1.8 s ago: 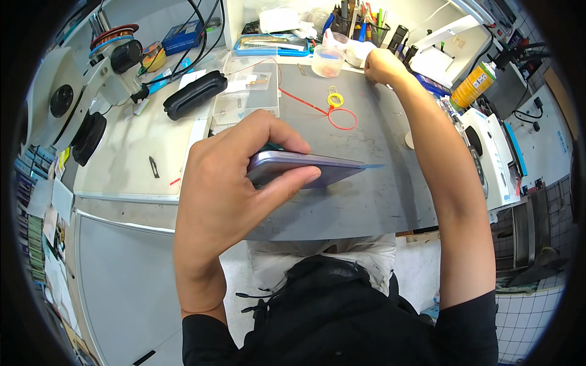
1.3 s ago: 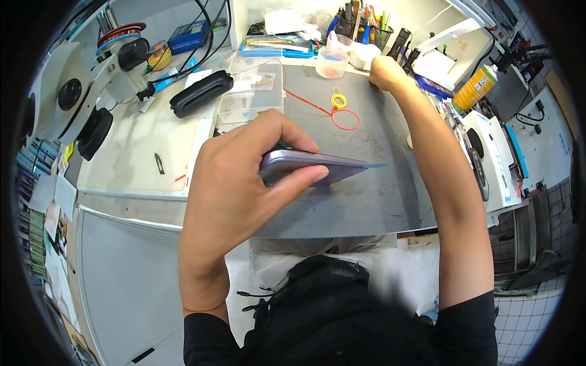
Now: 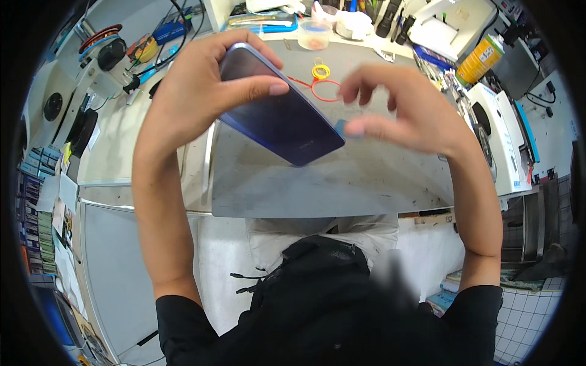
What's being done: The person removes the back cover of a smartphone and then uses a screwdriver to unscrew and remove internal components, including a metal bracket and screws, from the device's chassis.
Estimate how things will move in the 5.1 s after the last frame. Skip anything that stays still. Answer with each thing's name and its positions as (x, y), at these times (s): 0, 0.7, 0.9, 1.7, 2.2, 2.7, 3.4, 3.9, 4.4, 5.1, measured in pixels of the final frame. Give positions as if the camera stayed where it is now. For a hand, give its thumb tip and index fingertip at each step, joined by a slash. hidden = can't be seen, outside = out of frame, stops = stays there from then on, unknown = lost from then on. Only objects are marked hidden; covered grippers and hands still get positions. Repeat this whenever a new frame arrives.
purple smartphone body: (279, 110) (285, 109) (286, 110) (273, 114) (257, 124) (249, 131) (242, 136) (276, 128) (277, 113) (294, 100)
phone back cover, purple with black inside: (277, 113) (283, 112) (284, 113) (271, 117) (255, 127) (249, 136) (242, 139) (276, 131) (277, 114) (294, 100)
thin blue plastic pry pick: (342, 128) (338, 136) (339, 138) (339, 138) (330, 136) (320, 146) (304, 155) (343, 156) (354, 133) (362, 125)
left hand: (281, 89)/(270, 69) (276, 83)/(262, 64) (278, 86)/(266, 65) (261, 83)/(250, 67) (229, 97)/(218, 84) (218, 109)/(206, 97) (200, 113)/(194, 106) (216, 84)/(224, 85) (200, 84)/(215, 84) (217, 89)/(232, 90)
right hand: (343, 123)/(348, 97) (343, 144)/(361, 141) (346, 147)/(368, 140) (339, 148)/(357, 150) (323, 146)/(338, 158) (312, 155)/(328, 164) (304, 160)/(327, 162) (341, 167)/(358, 178) (346, 143)/(351, 165) (348, 125)/(340, 153)

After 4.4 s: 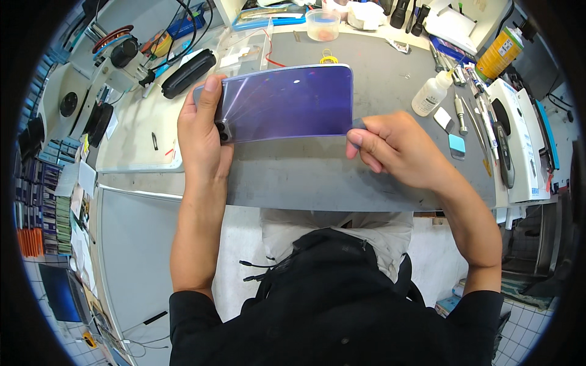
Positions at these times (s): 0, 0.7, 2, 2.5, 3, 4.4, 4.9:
purple smartphone body: (282, 102) (298, 90) (307, 131) (331, 152) (337, 155) stops
phone back cover, purple with black inside: (282, 103) (298, 90) (306, 141) (330, 155) (336, 156) stops
thin blue plastic pry pick: (358, 124) (365, 116) (398, 141) (370, 138) (372, 136) hidden (346, 113)
left hand: (205, 77)/(221, 76) (220, 81)/(237, 81) (239, 126)/(236, 106) (299, 105)/(297, 104) (311, 103)/(309, 108) (299, 83)/(312, 115) (316, 87)/(319, 111)
right hand: (348, 134)/(356, 157) (350, 115)/(343, 144) (391, 153)/(420, 150) (368, 149)/(396, 146) (370, 144)/(392, 144) (324, 105)/(346, 118) (463, 83)/(484, 72)

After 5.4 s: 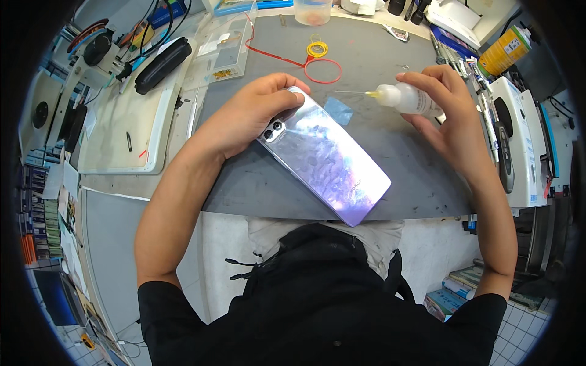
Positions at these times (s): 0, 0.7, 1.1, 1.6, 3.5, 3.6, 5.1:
purple smartphone body: (325, 156) (328, 157) (323, 160) (323, 163) (331, 155) (331, 154) (336, 92)
phone back cover, purple with black inside: (325, 156) (328, 157) (323, 160) (323, 163) (331, 155) (331, 154) (340, 93)
thin blue plastic pry pick: (338, 112) (341, 110) (346, 119) (351, 131) hidden hidden (395, 96)
small needle-tip squeeze bottle: (409, 99) (405, 108) (413, 80) (421, 69) stops
left hand: (303, 93)/(309, 95) (308, 91)/(311, 92) (315, 89)/(320, 97) (315, 90)/(328, 101) (301, 71)/(315, 100) (301, 72)/(314, 100) (355, 114)/(322, 14)
right hand: (414, 115)/(404, 77) (418, 122)/(405, 85) (404, 89)/(405, 63) (335, 112)/(354, 128) (305, 72)/(316, 83) (305, 72)/(316, 84) (393, 74)/(405, 95)

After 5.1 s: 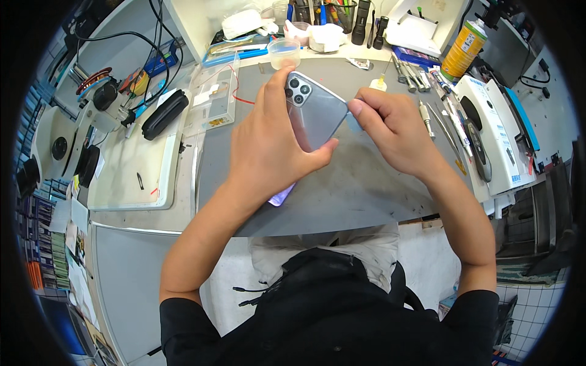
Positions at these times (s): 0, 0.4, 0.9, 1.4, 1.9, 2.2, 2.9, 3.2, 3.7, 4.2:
purple smartphone body: (307, 128) (310, 130) (318, 141) (320, 148) (319, 146) (320, 147) (325, 150) stops
phone back cover, purple with black inside: (309, 128) (312, 129) (319, 141) (322, 148) (321, 146) (322, 147) (327, 150) stops
left hand: (325, 144)/(287, 66) (327, 144)/(282, 69) (330, 158)/(298, 76) (337, 163)/(301, 87) (337, 162)/(298, 89) (338, 162)/(299, 88) (341, 165)/(311, 86) (341, 169)/(314, 87) (341, 168)/(315, 89) (340, 171)/(317, 93)
right hand: (348, 105)/(363, 119) (343, 100)/(365, 113) (345, 103)/(369, 116) (332, 93)/(359, 108) (330, 92)/(353, 107) (328, 89)/(351, 105) (330, 91)/(355, 105) (337, 97)/(363, 111) (334, 93)/(354, 107) (331, 89)/(350, 106)

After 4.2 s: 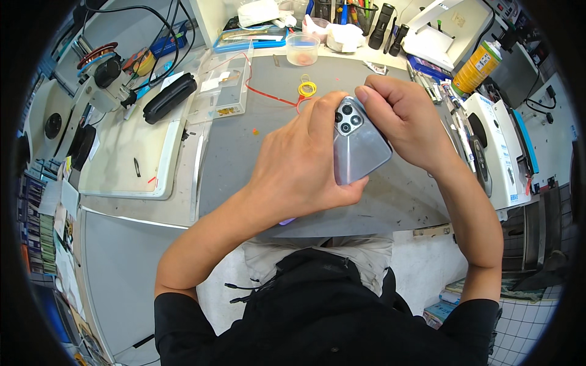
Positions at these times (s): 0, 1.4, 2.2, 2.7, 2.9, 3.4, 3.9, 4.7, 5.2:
purple smartphone body: (343, 156) (315, 120) (313, 132) (307, 124) (303, 123) (304, 123) (317, 125) stops
phone back cover, purple with black inside: (345, 156) (313, 120) (306, 132) (293, 116) (287, 116) (288, 111) (303, 107) (307, 101) (305, 102)
thin blue plastic pry pick: hidden (285, 57) (273, 53) (284, 44) (282, 45) (283, 45) (301, 50) stops
left hand: (353, 175)/(340, 94) (346, 131)/(280, 56) (327, 150)/(278, 55) (299, 120)/(276, 60) (297, 109)/(276, 60) (295, 108)/(279, 59) (311, 115)/(294, 64) (310, 107)/(296, 60) (309, 107)/(295, 61)
right hand: (356, 92)/(370, 111) (353, 124)/(328, 69) (331, 135)/(317, 73) (310, 121)/(310, 64) (303, 117)/(307, 65) (302, 114)/(310, 65) (316, 105)/(317, 56) (321, 98)/(316, 48) (319, 96)/(314, 49)

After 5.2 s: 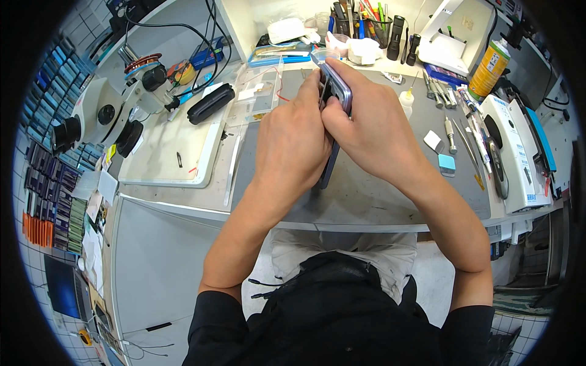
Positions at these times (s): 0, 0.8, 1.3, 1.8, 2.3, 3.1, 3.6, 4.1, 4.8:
purple smartphone body: (333, 121) (332, 121) (332, 121) (331, 125) (337, 123) (334, 117) (318, 108) (334, 134) (331, 139)
phone back cover, purple with black inside: (322, 105) (320, 98) (319, 99) (308, 116) (297, 129) (278, 122) (276, 119) (284, 134) (275, 142)
thin blue plastic pry pick: (315, 60) (307, 62) (311, 61) (315, 60) (308, 63) (284, 60) (268, 58) hidden hidden
left hand: (325, 109)/(313, 72) (323, 111)/(303, 72) (320, 107)/(301, 72) (310, 102)/(311, 75) (296, 103)/(308, 83) (275, 98)/(296, 84) (282, 105)/(291, 102) (293, 150)/(300, 141) (281, 157)/(288, 146)
right hand: (330, 99)/(327, 62) (326, 92)/(322, 66) (322, 87)/(320, 62) (327, 94)/(319, 67) (337, 96)/(322, 64) (331, 89)/(319, 67) (322, 109)/(321, 89) (341, 135)/(338, 121) (342, 139)/(338, 126)

